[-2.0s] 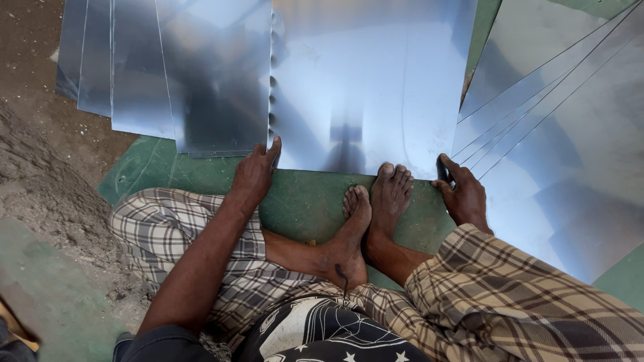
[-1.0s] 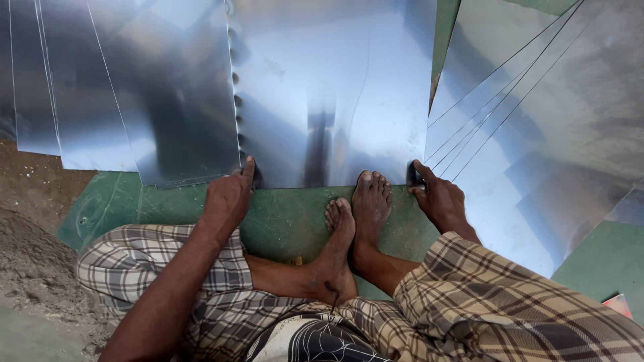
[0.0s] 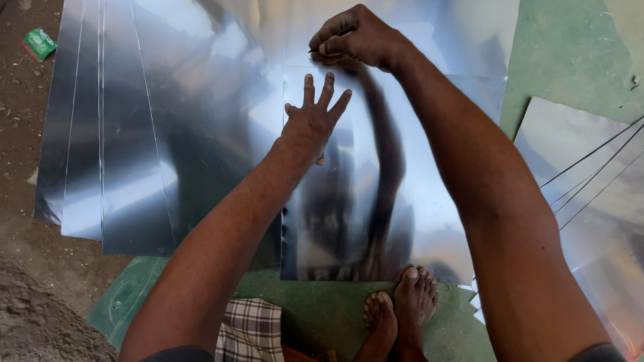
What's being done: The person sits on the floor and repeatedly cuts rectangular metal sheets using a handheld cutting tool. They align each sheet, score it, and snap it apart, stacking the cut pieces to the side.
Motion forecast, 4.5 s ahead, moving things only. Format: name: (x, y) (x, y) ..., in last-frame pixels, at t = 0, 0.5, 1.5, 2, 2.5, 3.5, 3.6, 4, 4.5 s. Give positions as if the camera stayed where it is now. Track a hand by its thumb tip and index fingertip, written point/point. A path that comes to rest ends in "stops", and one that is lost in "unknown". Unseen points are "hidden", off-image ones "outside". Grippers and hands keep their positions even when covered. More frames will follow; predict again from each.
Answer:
square metal template sheet: (387, 176) (388, 176) (360, 177) (357, 169) (361, 153) (403, 165) (445, 183) (603, 266) (565, 274)
long rectangular metal sheet: (433, 30) (433, 30) (433, 30) (433, 30) (433, 30) (492, 58) (571, 78) outside outside
small dark metal scribing tool: (316, 49) (342, 66) (408, 69) (613, 169) (453, 226) hidden hidden hidden (589, 343)
left hand: (316, 161)/(349, 90) (317, 164)/(352, 94) (457, 163)/(462, 120) (448, 165)/(457, 127) (277, 233)/(255, 206) (288, 222)/(285, 222) (314, 227)/(312, 225) (460, 248)/(459, 244) (476, 284)/(469, 270)
right hand: (325, 48)/(317, 44) (354, 59)/(346, 59) (423, 56)/(416, 59) (591, 160)/(595, 171) (459, 219)/(455, 216) (501, 220)/(501, 204) (544, 256)/(542, 244) outside (579, 339)/(595, 341)

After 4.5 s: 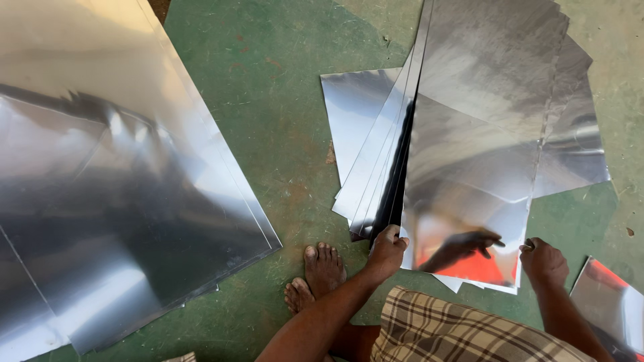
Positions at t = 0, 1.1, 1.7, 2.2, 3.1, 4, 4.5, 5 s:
square metal template sheet: (471, 196) (142, 193) (152, 188) (139, 193) (265, 156) (267, 149) stops
long rectangular metal sheet: (483, 90) (460, 158) stops
long rectangular metal sheet: (111, 151) (111, 151) (111, 151) (55, 120) (210, 78) hidden hidden hidden
small dark metal scribing tool: (527, 244) (298, 202) (300, 195) (330, 193) (387, 190) (383, 191) (381, 200) (381, 192)
left hand: (405, 239)/(398, 231) (77, 307)/(69, 296) (104, 292)/(85, 291) (99, 297)/(92, 294) (214, 242)/(201, 236) (227, 263)/(198, 231) (227, 272)/(220, 236) (216, 270)/(220, 235)
right hand: (518, 245)/(531, 240) (296, 206)/(291, 198) (285, 204)/(285, 207) (244, 191)/(265, 195) (371, 185)/(373, 186) (377, 202)/(379, 180) (380, 206)/(377, 191) (379, 203)/(374, 185)

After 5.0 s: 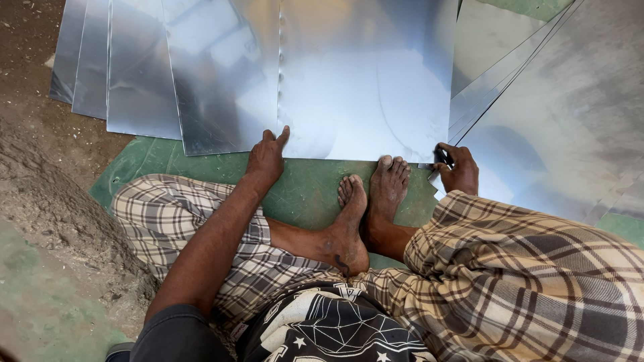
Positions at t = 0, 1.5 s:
square metal template sheet: (364, 70) (350, 88)
small dark metal scribing tool: (443, 157) (413, 180)
left hand: (271, 156)/(286, 128) (253, 161)/(266, 138)
right hand: (435, 166)/(440, 147) (414, 190)/(416, 170)

